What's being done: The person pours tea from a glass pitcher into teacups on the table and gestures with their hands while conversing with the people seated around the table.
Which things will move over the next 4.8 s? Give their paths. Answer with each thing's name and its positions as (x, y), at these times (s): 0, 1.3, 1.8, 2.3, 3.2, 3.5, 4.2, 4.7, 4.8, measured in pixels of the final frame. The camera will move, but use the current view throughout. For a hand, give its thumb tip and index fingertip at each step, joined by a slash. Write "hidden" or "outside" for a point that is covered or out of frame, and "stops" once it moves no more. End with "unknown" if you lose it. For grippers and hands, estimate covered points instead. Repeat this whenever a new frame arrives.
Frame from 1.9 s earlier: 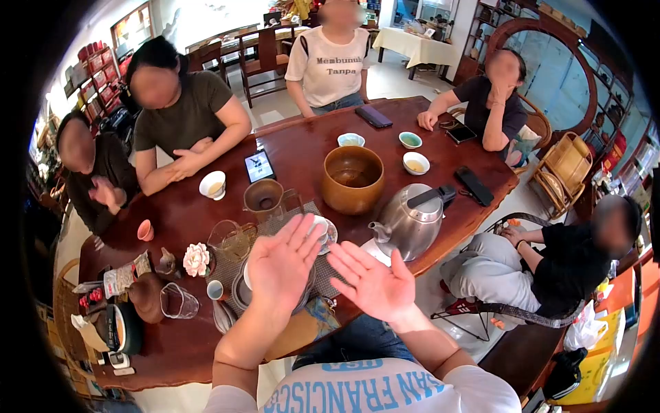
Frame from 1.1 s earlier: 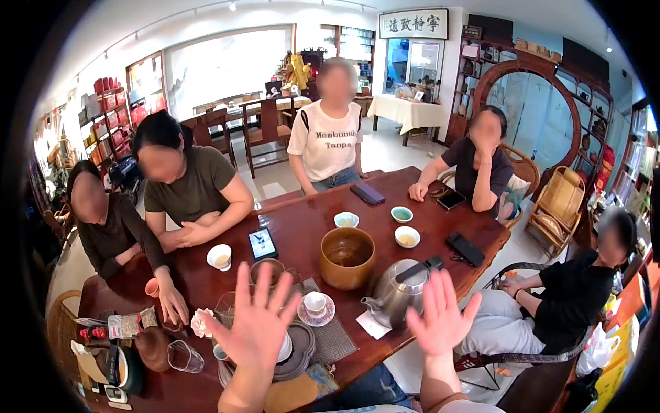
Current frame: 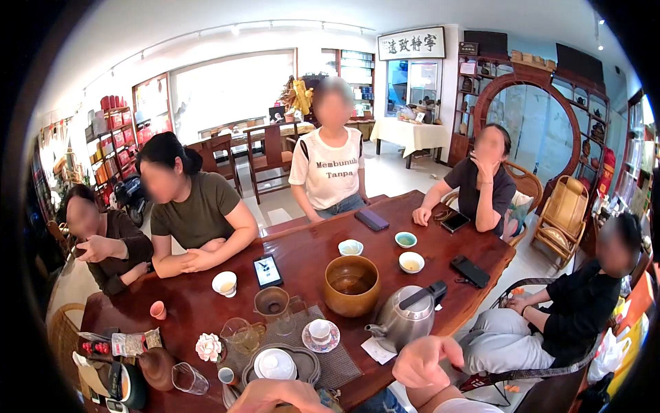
left hand: (230, 410)/outside outside outside outside (174, 325)/(220, 284) (186, 324)/(237, 287) (370, 390)/(367, 385) stops
right hand: (478, 376)/(461, 392) (408, 380)/(388, 399) (396, 394)/outside (395, 394)/outside (489, 319)/(456, 292) (484, 319)/(450, 294) (349, 373)/(336, 401) (339, 377)/(322, 400) (336, 378)/(320, 400)

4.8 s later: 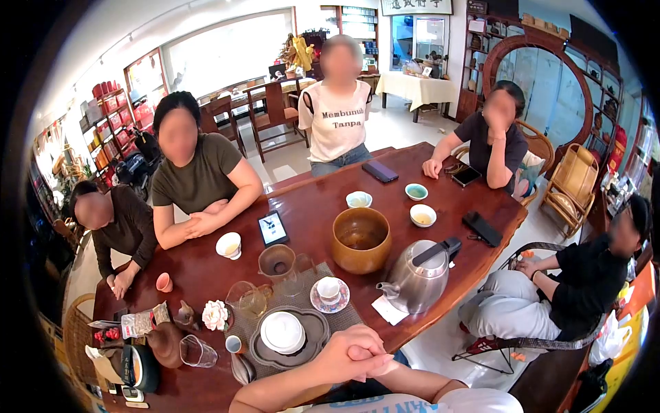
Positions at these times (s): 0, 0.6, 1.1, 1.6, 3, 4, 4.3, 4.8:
left hand: (384, 359)/(378, 355) (366, 334)/(373, 329) (377, 345)/(384, 322) (361, 333)/(369, 307) (369, 375)/(382, 354) (361, 387)/(376, 369) (370, 409)/(387, 397) outside/(355, 411)
right hand: (347, 345)/(329, 370) (347, 336)/(335, 341) (386, 335)/(383, 340) (382, 327)/(364, 324) (523, 253)/(504, 227) (526, 254)/(507, 231) (408, 351)/(374, 340) (335, 403)/(309, 369)

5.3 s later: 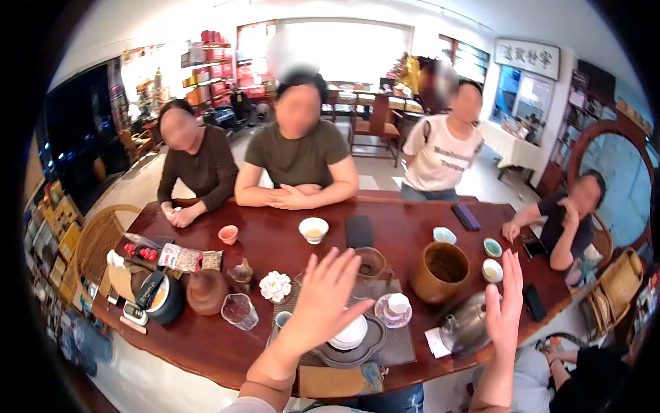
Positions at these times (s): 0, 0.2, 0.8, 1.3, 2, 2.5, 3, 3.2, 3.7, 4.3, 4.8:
left hand: (371, 305)/(360, 261) (377, 310)/(371, 266) (396, 352)/(409, 315) (407, 382)/(424, 353) outside/(408, 404) (402, 401)/(418, 383) (402, 400)/(419, 381) (404, 401)/(420, 382) (414, 411)/(432, 391) outside/(406, 408) (404, 412)/(401, 403)
right hand: (488, 289)/(505, 257) (506, 297)/(523, 271) (514, 323)/(528, 306) (562, 295)/(565, 289) (406, 379)/(377, 365) (579, 319)/(569, 302) (564, 332)/(553, 316) (571, 325)/(560, 310) (518, 338)/(504, 328) (389, 365)/(359, 384) (390, 361)/(366, 373)

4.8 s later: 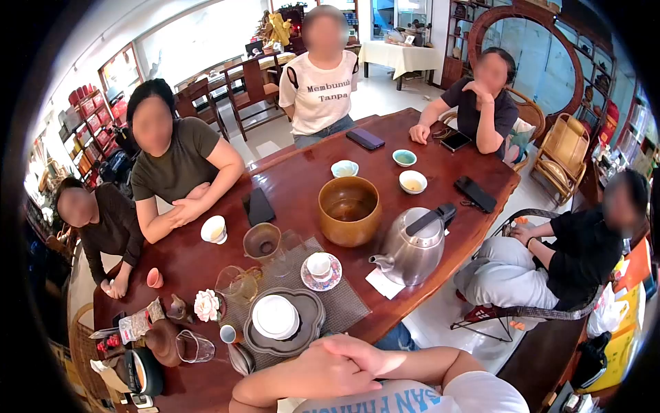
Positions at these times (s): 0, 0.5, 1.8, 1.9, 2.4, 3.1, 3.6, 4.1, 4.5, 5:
left hand: (368, 387)/(360, 379) (348, 358)/(346, 344) (335, 353)/(320, 294) (337, 356)/(324, 295) (338, 376)/(333, 303) (346, 378)/(350, 312) outside/(362, 331) unknown
right hand: (325, 338)/(310, 359) (466, 263)/(451, 235) (491, 246)/(462, 222) (490, 245)/(460, 222) (527, 197)/(505, 187) (516, 226)/(493, 212) (515, 231)/(488, 215) (391, 382)/(323, 388) (369, 387)/(308, 385) (370, 396)/(307, 387)

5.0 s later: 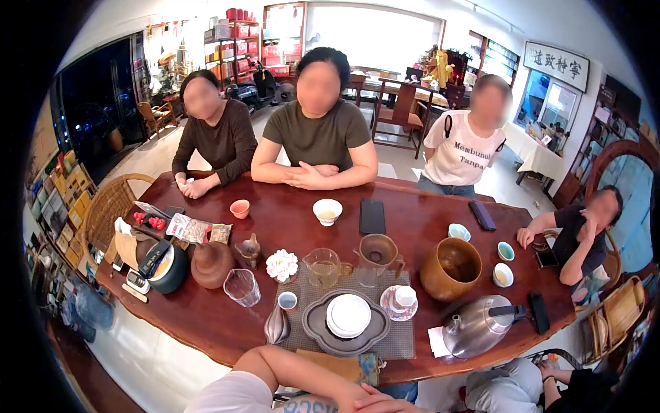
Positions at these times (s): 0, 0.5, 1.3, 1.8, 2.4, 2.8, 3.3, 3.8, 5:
right hand: outside/(362, 386) (562, 351)/(552, 307) (576, 325)/(569, 311) (550, 347)/(542, 340) (524, 359)/(515, 352) (576, 337)/(570, 324) (559, 342)/(553, 328) (537, 369)/(511, 359) (445, 373)/(415, 362)

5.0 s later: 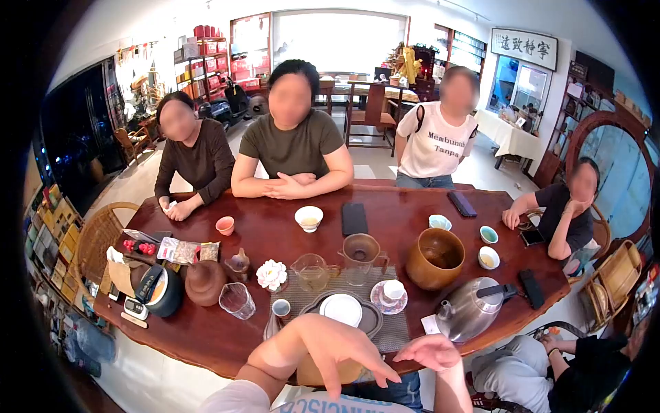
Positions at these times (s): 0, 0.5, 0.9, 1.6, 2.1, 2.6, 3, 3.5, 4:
left hand: (322, 400)/(398, 379) (337, 404)/(401, 382) (338, 400)/(407, 360) (269, 374)/(373, 373) (286, 385)/(379, 378) (371, 346)/(418, 301) (405, 316)/(415, 281) (390, 295)/(410, 282) (404, 322)/(416, 305)
right hand: (441, 357)/(410, 349) (411, 352)/(402, 354) (436, 335)/(408, 323) (456, 343)/(378, 346) (452, 349)/(373, 357) (544, 307)/(519, 277) (587, 280)/(574, 265) (577, 291)/(562, 280) (541, 325)/(537, 313)

